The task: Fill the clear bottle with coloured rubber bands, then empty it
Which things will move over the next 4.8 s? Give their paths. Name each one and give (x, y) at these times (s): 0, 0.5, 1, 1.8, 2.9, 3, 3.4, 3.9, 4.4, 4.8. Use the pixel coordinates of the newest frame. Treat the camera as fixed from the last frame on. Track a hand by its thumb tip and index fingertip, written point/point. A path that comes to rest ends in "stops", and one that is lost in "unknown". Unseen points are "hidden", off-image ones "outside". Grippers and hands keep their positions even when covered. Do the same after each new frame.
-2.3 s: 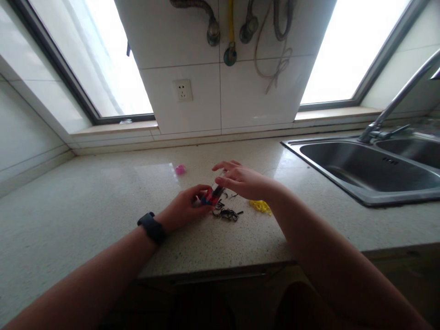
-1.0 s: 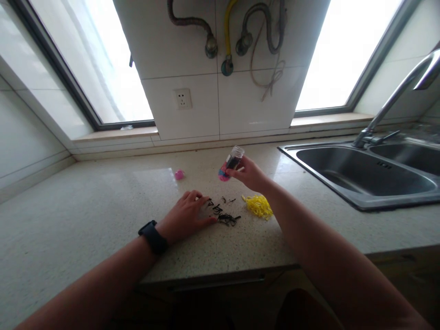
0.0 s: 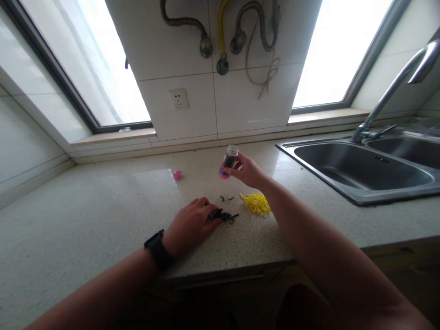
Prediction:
clear plastic bottle: (229, 161) (226, 165) (223, 168) (220, 173) (218, 175) (219, 174) (219, 173) (220, 172) (223, 167) (223, 167)
large bunch of black rubber bands: (219, 215) (219, 213) (201, 182) (218, 159) (217, 165) (218, 165) (220, 163) hidden hidden hidden
left hand: (221, 220)/(220, 211) (218, 214)/(220, 214) (200, 184)/(200, 187) (204, 157)/(209, 164) (214, 161)/(222, 161) (214, 161)/(221, 161) (217, 160)/(223, 158) (217, 155)/(223, 152) (213, 206)/(207, 206) (214, 242)/(213, 240)
right hand: (225, 170)/(227, 163) (224, 173)/(225, 165) (222, 178)/(226, 170) (222, 183)/(224, 175) (221, 184)/(222, 177) (221, 184)/(222, 177) (222, 183)/(222, 175) (221, 181)/(222, 174) (222, 175)/(223, 167) (223, 175)/(223, 167)

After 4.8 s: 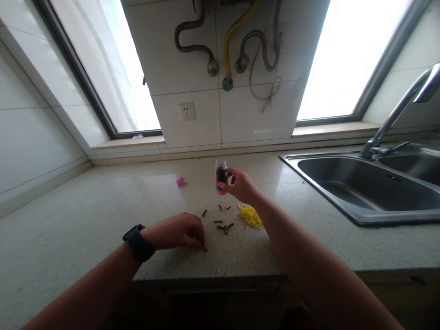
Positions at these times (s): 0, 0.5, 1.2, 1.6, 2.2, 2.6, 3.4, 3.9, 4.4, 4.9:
clear plastic bottle: (221, 177) (222, 177) (222, 177) (223, 177) (224, 177) (224, 177) (223, 177) (219, 182) (210, 193) (210, 194)
small bunch of black rubber bands: (204, 247) (217, 222) (220, 226) (222, 223) (206, 210) (203, 213) (205, 212) (201, 195) (200, 184) (205, 190)
left hand: (205, 248)/(205, 246) (217, 225)/(217, 221) (218, 227)/(221, 227) (220, 222)/(221, 224) (206, 209)/(205, 212) (205, 208)/(205, 212) (204, 215)/(202, 215) (198, 197)/(198, 197) (195, 186)/(197, 184) (199, 191)/(206, 188)
right hand: (220, 185)/(222, 178) (221, 185)/(221, 177) (221, 185)/(223, 179) (221, 185)/(224, 179) (222, 184)/(223, 176) (222, 184)/(225, 178) (222, 185)/(224, 178) (219, 190)/(221, 183) (214, 202)/(211, 192) (214, 205)/(210, 193)

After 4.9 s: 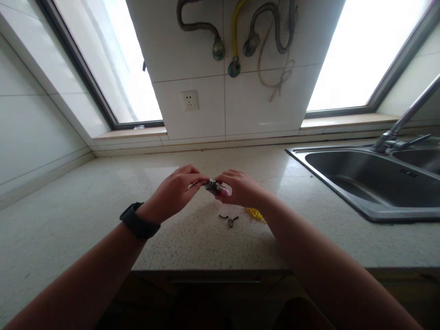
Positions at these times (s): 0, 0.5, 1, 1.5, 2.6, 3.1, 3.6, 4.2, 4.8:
clear plastic bottle: (214, 187) (215, 185) (214, 186) (214, 187) (209, 179) stops
left hand: (204, 183)/(211, 180) (205, 183)/(210, 180) (205, 189)/(212, 179) (206, 190)/(211, 182) (214, 196)/(211, 183) stops
right hand: (219, 198)/(215, 185) (217, 196)/(215, 186) (217, 199)/(215, 188) (216, 199)/(214, 189) (233, 202)/(231, 199) (226, 200)/(222, 203) (224, 215)/(220, 215) (228, 216)/(222, 217) (236, 229)/(225, 219)

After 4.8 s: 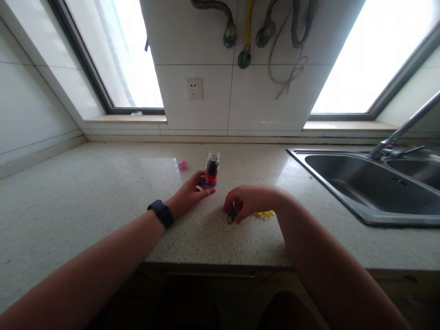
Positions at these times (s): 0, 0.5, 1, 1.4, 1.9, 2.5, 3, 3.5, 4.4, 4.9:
clear plastic bottle: (211, 172) (212, 172) (214, 174) (223, 185) (221, 184) (220, 183) (224, 175) (255, 165) (254, 176) (257, 176)
small bunch of black rubber bands: (231, 215) (227, 214) (234, 169) (233, 166) (229, 168) hidden hidden hidden hidden hidden
left hand: (215, 190)/(213, 176) (216, 191)/(214, 176) (217, 193)/(215, 178) (219, 203)/(221, 186) (219, 201)/(219, 184) (220, 201)/(220, 183) (227, 198)/(222, 173) (242, 129)/(247, 143) (253, 161)/(253, 174) (251, 161)/(252, 171)
right hand: (236, 225)/(225, 214) (230, 219)/(225, 219) (232, 172)/(233, 171) (232, 163)/(233, 162) (233, 163)/(230, 167) (230, 170)/(226, 171) (224, 186)/(220, 175) (259, 171)/(253, 170) (260, 174)/(254, 179) (263, 171)/(254, 178)

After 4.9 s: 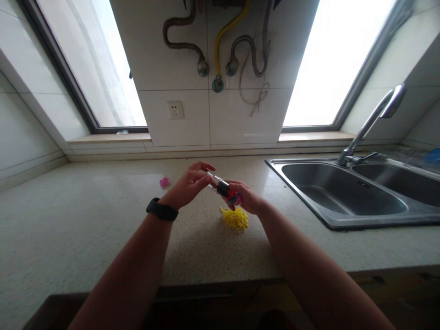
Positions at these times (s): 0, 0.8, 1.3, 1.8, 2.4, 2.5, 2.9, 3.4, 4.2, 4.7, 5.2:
clear plastic bottle: (224, 190) (223, 191) (228, 182) (240, 171) (229, 188) (229, 189) (228, 194) (228, 192) (227, 191) (236, 176) (239, 174)
left hand: (212, 178)/(217, 186) (214, 181)/(222, 186) (200, 167)/(209, 167) (218, 201)/(222, 193) (214, 183)/(218, 178) (214, 183)/(219, 185) (219, 188)/(225, 196) (217, 181)/(221, 191) (219, 186)/(227, 188) (220, 188)/(220, 182) (230, 229)/(229, 209)
right hand: (228, 185)/(222, 192) (227, 187)/(222, 192) (234, 179)/(226, 186) (244, 174)/(236, 173) (233, 186)/(224, 188) (232, 187)/(222, 189) (230, 190)/(222, 194) (230, 188)/(221, 190) (230, 188)/(222, 188) (242, 176)/(233, 179) (245, 173)/(236, 176)

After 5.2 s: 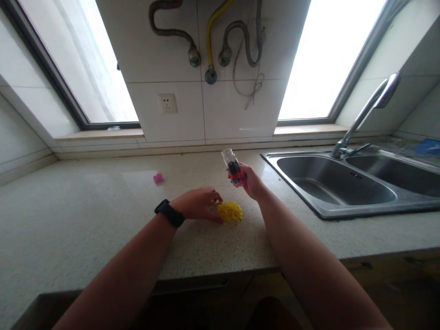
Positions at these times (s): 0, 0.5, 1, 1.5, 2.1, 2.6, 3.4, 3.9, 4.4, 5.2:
clear plastic bottle: (233, 167) (232, 169) (232, 169) (230, 170) (226, 181) stops
bunch of yellow rubber bands: (220, 208) (223, 207) (224, 204) (214, 183) (205, 167) (209, 176) (214, 176) (216, 174) (217, 173) (216, 178)
left hand: (224, 222)/(223, 202) (225, 214)/(225, 206) (222, 206)/(221, 205) (215, 186)/(213, 188) (204, 171)/(203, 171) (206, 178)/(211, 176) (208, 175)/(212, 173) (207, 176)/(213, 163) (205, 173)/(210, 171) (206, 171)/(213, 172)
right hand: (239, 166)/(230, 169) (237, 168)/(229, 171) (237, 168)/(228, 171) (235, 169)/(228, 172) (230, 178)/(225, 181) (226, 181)/(225, 187) (228, 178)/(223, 183) stops

